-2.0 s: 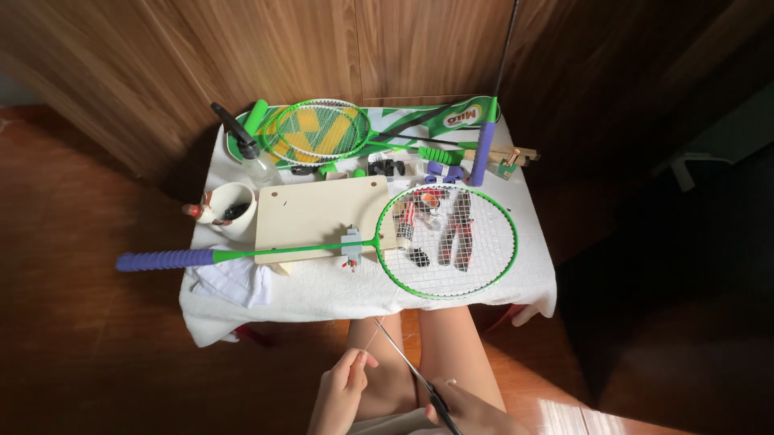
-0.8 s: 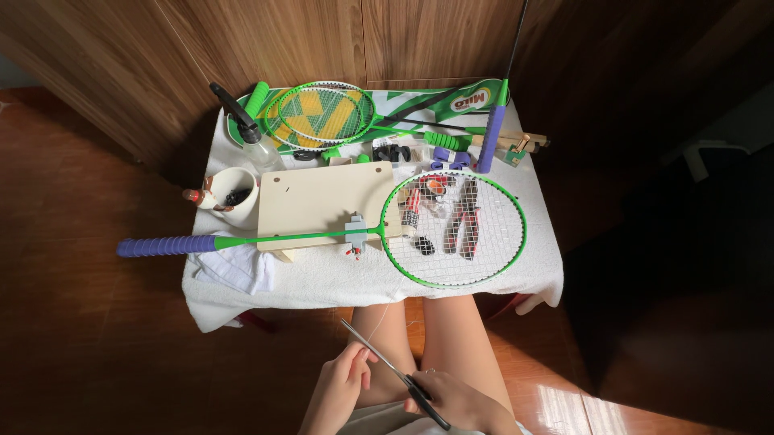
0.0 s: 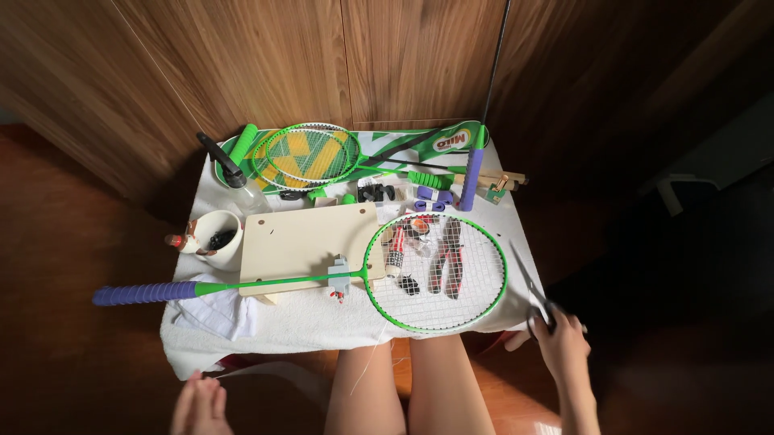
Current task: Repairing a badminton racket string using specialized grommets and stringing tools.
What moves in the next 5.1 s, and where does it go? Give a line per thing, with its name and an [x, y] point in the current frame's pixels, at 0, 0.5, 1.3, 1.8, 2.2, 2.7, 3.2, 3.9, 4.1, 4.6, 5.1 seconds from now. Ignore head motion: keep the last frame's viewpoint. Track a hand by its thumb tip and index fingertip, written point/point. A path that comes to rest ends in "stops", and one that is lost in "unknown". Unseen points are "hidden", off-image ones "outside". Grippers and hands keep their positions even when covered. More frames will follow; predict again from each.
black-handled scissors: [536, 291] [509, 251] stops
red and black pliers: [449, 254] [449, 254] [469, 296] [413, 404] [401, 384] [402, 386] [404, 381] [402, 385] [410, 379] [496, 321] [459, 259]
thin white racket string: [363, 371] [363, 371] [381, 353] [384, 356] hidden hidden hidden hidden hidden hidden hidden
left hand: [205, 386]/[205, 376] [291, 387]/[301, 377] [377, 369]/[381, 369] [381, 381]/[387, 387] [381, 383]/[385, 389] [378, 381]/[380, 382] [377, 298]/[392, 310] [378, 296]/[392, 312] [379, 298]/[393, 313] [380, 353]/[389, 358] [389, 383]/[398, 390]
right hand: [537, 318]/[553, 307] [485, 274]/[492, 260] [468, 334]/[470, 312] [437, 420]/[420, 413] [416, 398]/[399, 399] [415, 399]/[402, 416] [418, 394]/[413, 407] [416, 399]/[414, 414] [428, 414]/[426, 406] [494, 339]/[503, 333] [459, 278]/[472, 264]

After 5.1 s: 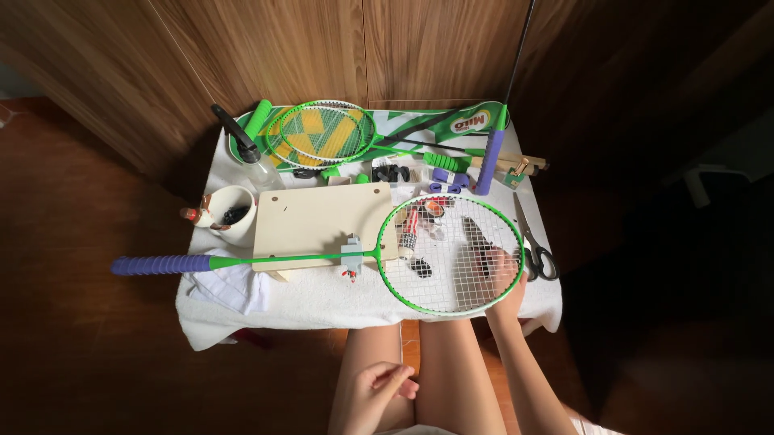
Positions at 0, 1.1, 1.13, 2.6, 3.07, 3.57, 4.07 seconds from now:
black-handled scissors: [532, 245] [532, 245] [532, 245] [532, 245] [530, 239] [543, 336] hidden
thin white racket string: hidden [417, 329] [418, 329] [407, 332] [430, 327] [438, 327] [412, 325]
left hand: [403, 369]/[412, 375] [421, 347]/[434, 346] [424, 347]/[437, 346] [420, 345]/[427, 351] [418, 321]/[424, 317] [425, 324]/[428, 318] [424, 345]/[428, 341]
right hand: [477, 266]/[492, 252] [447, 370]/[440, 363] [449, 368]/[442, 363] [510, 301]/[514, 292] [528, 254]/[548, 252] [520, 362]/[512, 351] unknown

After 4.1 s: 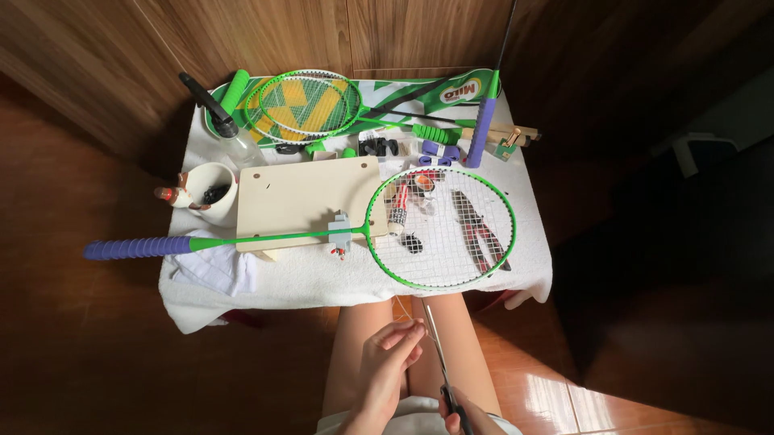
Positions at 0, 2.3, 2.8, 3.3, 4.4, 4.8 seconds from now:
black-handled scissors: hidden hidden hidden [474, 387] [523, 224] [523, 224]
thin white racket string: [405, 309] [398, 311] [397, 311] [401, 319] [396, 335] [396, 335]
left hand: [417, 329]/[421, 325] [400, 322]/[409, 322] [400, 323]/[408, 322] [398, 324]/[406, 323] [334, 295]/[328, 282] [330, 245]/[335, 211]

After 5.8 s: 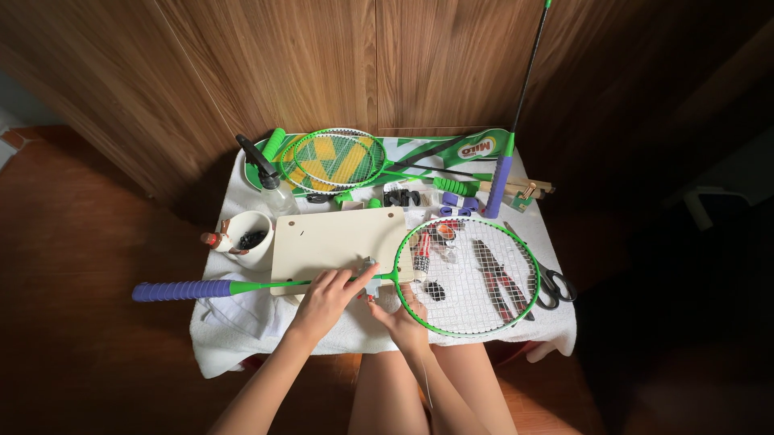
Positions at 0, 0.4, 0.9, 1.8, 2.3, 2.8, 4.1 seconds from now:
left hand: [339, 291]/[375, 264] [339, 291]/[374, 264] [377, 299]/[376, 262] [373, 297]/[378, 263] [363, 297]/[375, 263] [358, 299]/[372, 264] [352, 286]/[360, 258]
right hand: [369, 304]/[396, 274] [366, 304]/[407, 272] [360, 303]/[394, 266] [367, 308]/[383, 267] [383, 301]/[383, 267] [368, 291]/[400, 261] [391, 326]/[429, 296]

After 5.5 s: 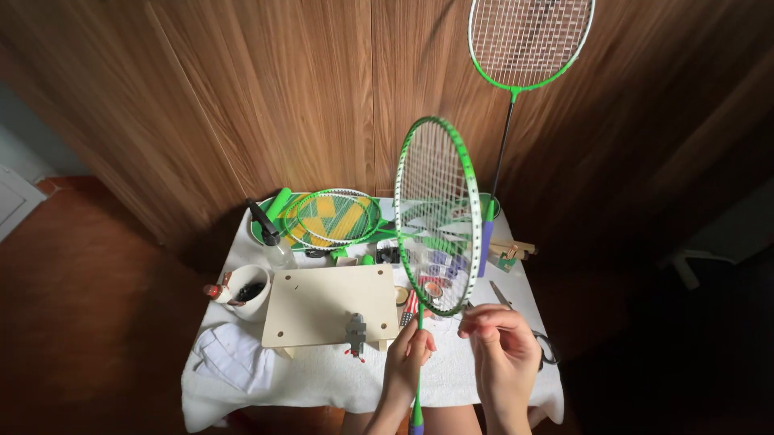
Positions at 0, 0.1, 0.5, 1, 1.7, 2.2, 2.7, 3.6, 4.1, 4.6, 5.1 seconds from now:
green and white badminton racket with purple grip and green shaft: [421, 303] [414, 303] [401, 303] [407, 254] [400, 319] [405, 312] [392, 314] [399, 315] stops
thin white racket string: [463, 317] [460, 312] [445, 305] [442, 310] [438, 318] [435, 314] [432, 311] [440, 316] [445, 307] [452, 306] [459, 306]
left hand: [423, 332]/[431, 312] [418, 331]/[424, 312] [406, 330]/[413, 311] [410, 289]/[420, 272] [405, 343]/[414, 327] [413, 327]/[416, 311] [410, 317]/[404, 316] [417, 319]/[411, 319] [419, 318]/[410, 320] [423, 314]/[410, 308] [439, 325]/[415, 301]
right hand: [482, 325]/[481, 319] [485, 316]/[483, 310] [477, 303]/[468, 296] [502, 274]/[493, 273] [466, 316]/[465, 300] [479, 306]/[466, 300] [465, 312]/[462, 306] [447, 321]/[448, 315] [446, 319]/[452, 309] [469, 315]/[470, 323] [501, 302]/[492, 300]

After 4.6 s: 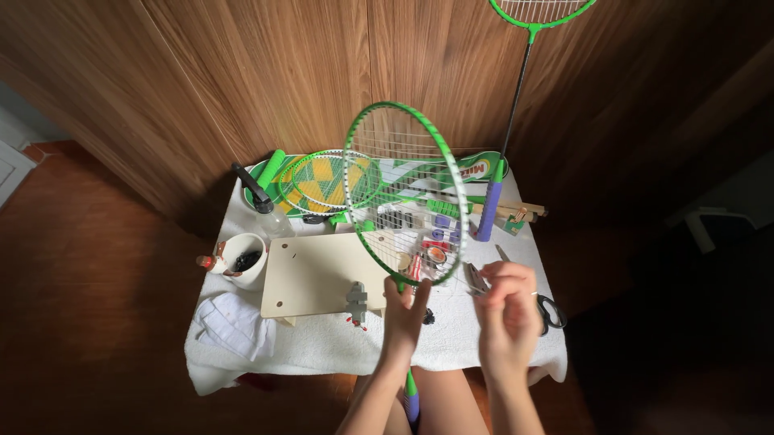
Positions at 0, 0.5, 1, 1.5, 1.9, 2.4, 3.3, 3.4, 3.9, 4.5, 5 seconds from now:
green and white badminton racket with purple grip and green shaft: [402, 280] [403, 284] [407, 287] [405, 288] [406, 290] [408, 292] [413, 291] [412, 292] [411, 291] [414, 294] [415, 297]
thin white racket string: [461, 282] [469, 283] [459, 298] [463, 297] [453, 297] [452, 297] [465, 302] [465, 302] [469, 297] [475, 303] [479, 303]
left hand: [428, 283]/[414, 275] [445, 296]/[420, 269] [450, 307]/[424, 271] [448, 300]/[417, 276] [451, 300]/[421, 276] [454, 301]/[424, 278] [446, 306]/[426, 280] [448, 307]/[425, 275] [448, 305]/[423, 277] [453, 307]/[424, 273] [459, 310]/[426, 274]
right hand: [479, 287]/[480, 295] [516, 274]/[506, 271] [469, 312]/[470, 305] [511, 290]/[505, 290] [464, 297]/[463, 292] [462, 296]/[462, 290] [473, 303]/[474, 298] [475, 302]/[474, 298] [479, 298]/[474, 296] [489, 292]/[485, 290] [495, 290]/[490, 290]

